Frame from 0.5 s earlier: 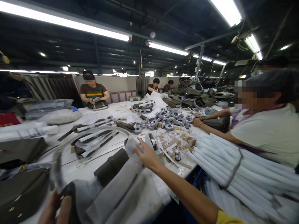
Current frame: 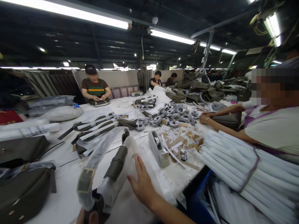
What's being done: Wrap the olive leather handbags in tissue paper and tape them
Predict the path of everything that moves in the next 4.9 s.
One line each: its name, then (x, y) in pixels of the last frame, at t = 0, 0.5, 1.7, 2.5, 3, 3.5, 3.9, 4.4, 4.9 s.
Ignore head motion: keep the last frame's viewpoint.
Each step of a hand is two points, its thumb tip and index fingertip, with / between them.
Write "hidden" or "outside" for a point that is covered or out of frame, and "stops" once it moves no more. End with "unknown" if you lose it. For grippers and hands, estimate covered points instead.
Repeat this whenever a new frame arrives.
olive handbag wrapped in tissue: (108, 174) (121, 177) hidden (119, 163) (117, 182) (115, 183) (115, 185) (118, 179) (121, 177)
coiled strap in plastic wrap: hidden hidden hidden hidden (134, 166) (124, 150) (123, 145) (126, 145) (118, 142)
right hand: (129, 179)/(134, 159) (129, 198)/(123, 197) (151, 174)/(144, 169) (171, 120)/(172, 122) (140, 144)/(133, 159) (122, 156)/(121, 149) (122, 143)/(119, 147) (145, 139)/(142, 137) (172, 155)/(173, 155)

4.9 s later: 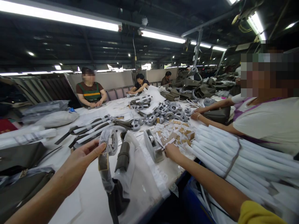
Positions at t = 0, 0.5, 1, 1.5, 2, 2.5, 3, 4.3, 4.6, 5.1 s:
olive handbag wrapped in tissue: (118, 173) (119, 171) (110, 171) (109, 174) (109, 174) (111, 175) stops
coiled strap in plastic wrap: (111, 141) (114, 139) (107, 140) (105, 146) (107, 146) (110, 144) (111, 144) hidden hidden hidden
small cardboard strip: hidden (166, 150) (139, 141) (116, 147) (114, 149) (111, 151) (108, 152) (109, 150) (107, 151) (105, 151)
left hand: (107, 144)/(111, 140) (110, 143)/(114, 140) (103, 141)/(108, 139) (104, 148)/(109, 140) (106, 150)/(112, 142) (107, 150)/(113, 141) (107, 150)/(112, 144) (109, 152)/(108, 143) (109, 153)/(104, 141) (103, 151)/(103, 142)
right hand: (165, 151)/(166, 150) (167, 147)/(167, 147) (144, 143)/(142, 145) (117, 148)/(119, 149) (113, 152)/(116, 148) (113, 152)/(113, 147) (110, 152)/(109, 146) (112, 153)/(111, 146) (109, 151)/(108, 146) (109, 151)/(111, 150)

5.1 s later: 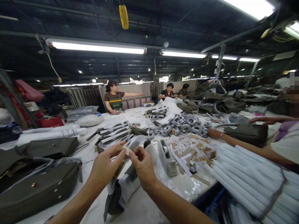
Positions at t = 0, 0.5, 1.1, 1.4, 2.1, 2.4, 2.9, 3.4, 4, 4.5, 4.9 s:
olive handbag wrapped in tissue: (126, 178) (128, 177) (132, 174) (129, 179) (129, 176) (130, 171) (129, 174) (128, 174) (126, 177) (125, 179) (128, 178)
piece of clear tape: hidden hidden hidden hidden hidden hidden hidden (172, 171) (132, 157) (131, 157) (133, 155)
left hand: (126, 150)/(125, 143) (124, 152)/(124, 139) (138, 163)/(128, 145) (128, 158)/(119, 141) (129, 153)/(126, 148) (128, 152)/(126, 148) (126, 152)/(125, 148) (127, 152)/(125, 147) (131, 155)/(131, 150) (129, 158)/(129, 152) (129, 158)/(129, 152)
right hand: (130, 151)/(131, 151) (128, 151)/(132, 153) (128, 154)/(131, 152) (130, 152)/(130, 153) (165, 150)/(164, 150) (171, 153)/(170, 158) (169, 153)/(170, 156) (172, 169)/(173, 172) (133, 156)/(134, 161) (129, 157)/(131, 163) (135, 159)/(129, 159)

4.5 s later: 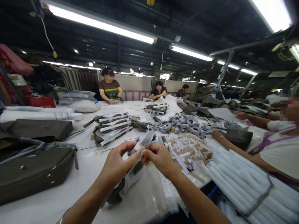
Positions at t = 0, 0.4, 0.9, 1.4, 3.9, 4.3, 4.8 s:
olive handbag wrapped in tissue: (130, 171) (132, 171) (133, 168) (134, 166) (137, 166) stops
small cardboard strip: (139, 148) (139, 148) (139, 145) (138, 147) (146, 149) stops
brown hang tag with string: hidden hidden hidden hidden (189, 119) (184, 142) (191, 159)
left hand: (141, 151)/(139, 145) (140, 151)/(139, 144) (140, 148)/(138, 142) (122, 149)/(123, 140) (176, 155)/(175, 146) (181, 151)/(178, 147) (179, 167)/(178, 164)
right hand: (141, 150)/(141, 156) (145, 153)/(138, 152) (142, 150)/(138, 145) (137, 137)/(137, 139) (195, 117)/(191, 118) (193, 140)/(188, 137) (200, 157)/(192, 152)

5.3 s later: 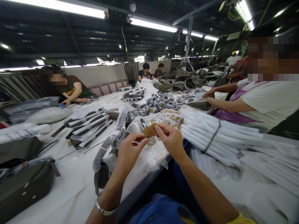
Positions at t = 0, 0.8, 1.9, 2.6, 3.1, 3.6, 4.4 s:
brown hang tag with string: (150, 131) (152, 134) (133, 162) (115, 158) (112, 154) (115, 169) (96, 164)
left hand: (148, 139)/(145, 137) (137, 134)/(136, 136) (113, 145)/(116, 149) (105, 156)/(110, 149) (103, 150)/(103, 151) (78, 156)/(81, 147) (81, 161)/(86, 147)
right hand: (156, 127)/(154, 125) (157, 130)/(154, 130) (128, 163)/(123, 157) (113, 156)/(110, 157) (109, 154)/(107, 156) (107, 177)/(108, 161) (100, 164)/(90, 163)

